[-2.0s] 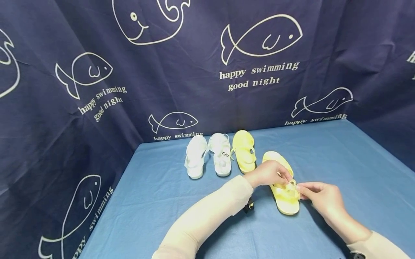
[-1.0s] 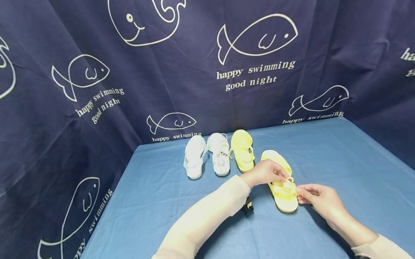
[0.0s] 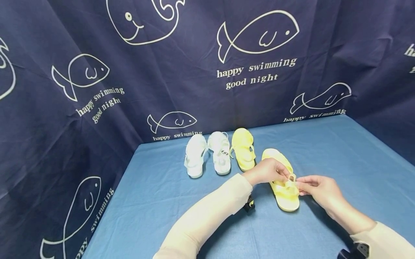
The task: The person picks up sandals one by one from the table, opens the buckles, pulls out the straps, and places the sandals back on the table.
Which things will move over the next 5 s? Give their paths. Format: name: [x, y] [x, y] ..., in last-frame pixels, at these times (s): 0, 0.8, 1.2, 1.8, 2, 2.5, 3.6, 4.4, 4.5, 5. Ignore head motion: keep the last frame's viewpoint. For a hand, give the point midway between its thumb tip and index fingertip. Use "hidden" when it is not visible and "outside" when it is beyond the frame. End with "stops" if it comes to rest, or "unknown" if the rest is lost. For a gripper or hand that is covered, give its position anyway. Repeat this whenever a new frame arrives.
right hand: [300, 184] [303, 187] [302, 184] [302, 184] [301, 183] [300, 182] [302, 174] [310, 186] [310, 188] [309, 189]

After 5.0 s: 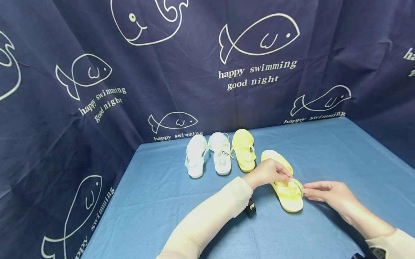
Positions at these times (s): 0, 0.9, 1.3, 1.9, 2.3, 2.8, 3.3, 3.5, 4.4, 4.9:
left hand: [296, 180] [298, 179] [296, 178] [295, 177] [297, 179] [295, 177] [288, 172] [285, 171] [279, 168] [275, 166]
right hand: [308, 190] [298, 181] [297, 180] [295, 180] [299, 179] stops

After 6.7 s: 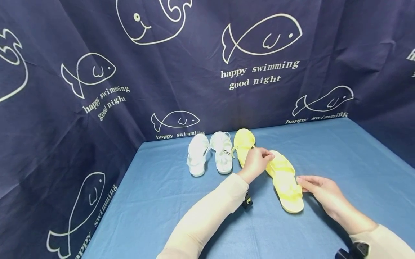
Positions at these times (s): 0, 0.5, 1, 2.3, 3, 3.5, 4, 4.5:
left hand: [278, 157] [276, 158] [279, 159] [283, 161] [284, 161] [279, 159] [278, 166] [277, 184]

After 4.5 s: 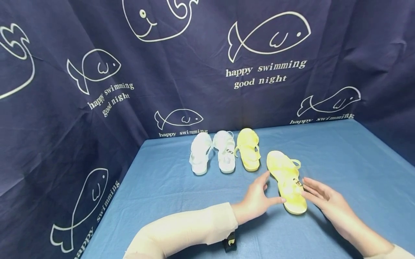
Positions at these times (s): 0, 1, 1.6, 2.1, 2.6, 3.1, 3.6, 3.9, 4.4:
yellow sandal: [287, 183] [287, 183] [288, 182] [287, 182] [286, 179] [286, 176] [284, 171] [282, 167] [280, 162]
left hand: [281, 185] [288, 194] [293, 195] [293, 195] [290, 192] [289, 188] [286, 181] [285, 178] [283, 173]
right hand: [307, 185] [307, 195] [305, 196] [304, 196] [303, 195] [301, 191] [299, 185] [298, 181] [295, 175]

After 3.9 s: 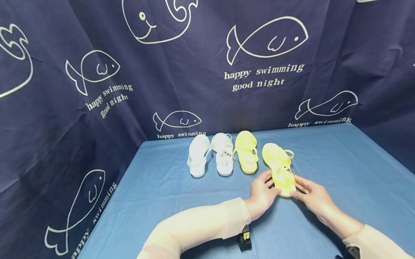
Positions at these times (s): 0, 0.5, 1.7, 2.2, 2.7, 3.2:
yellow sandal: [279, 170] [278, 165] [276, 154] [275, 151] [275, 151] hidden
left hand: [283, 181] [281, 175] [277, 163] [277, 160] [276, 159] unknown
right hand: [295, 184] [292, 178] [291, 165] [290, 162] [289, 161] unknown

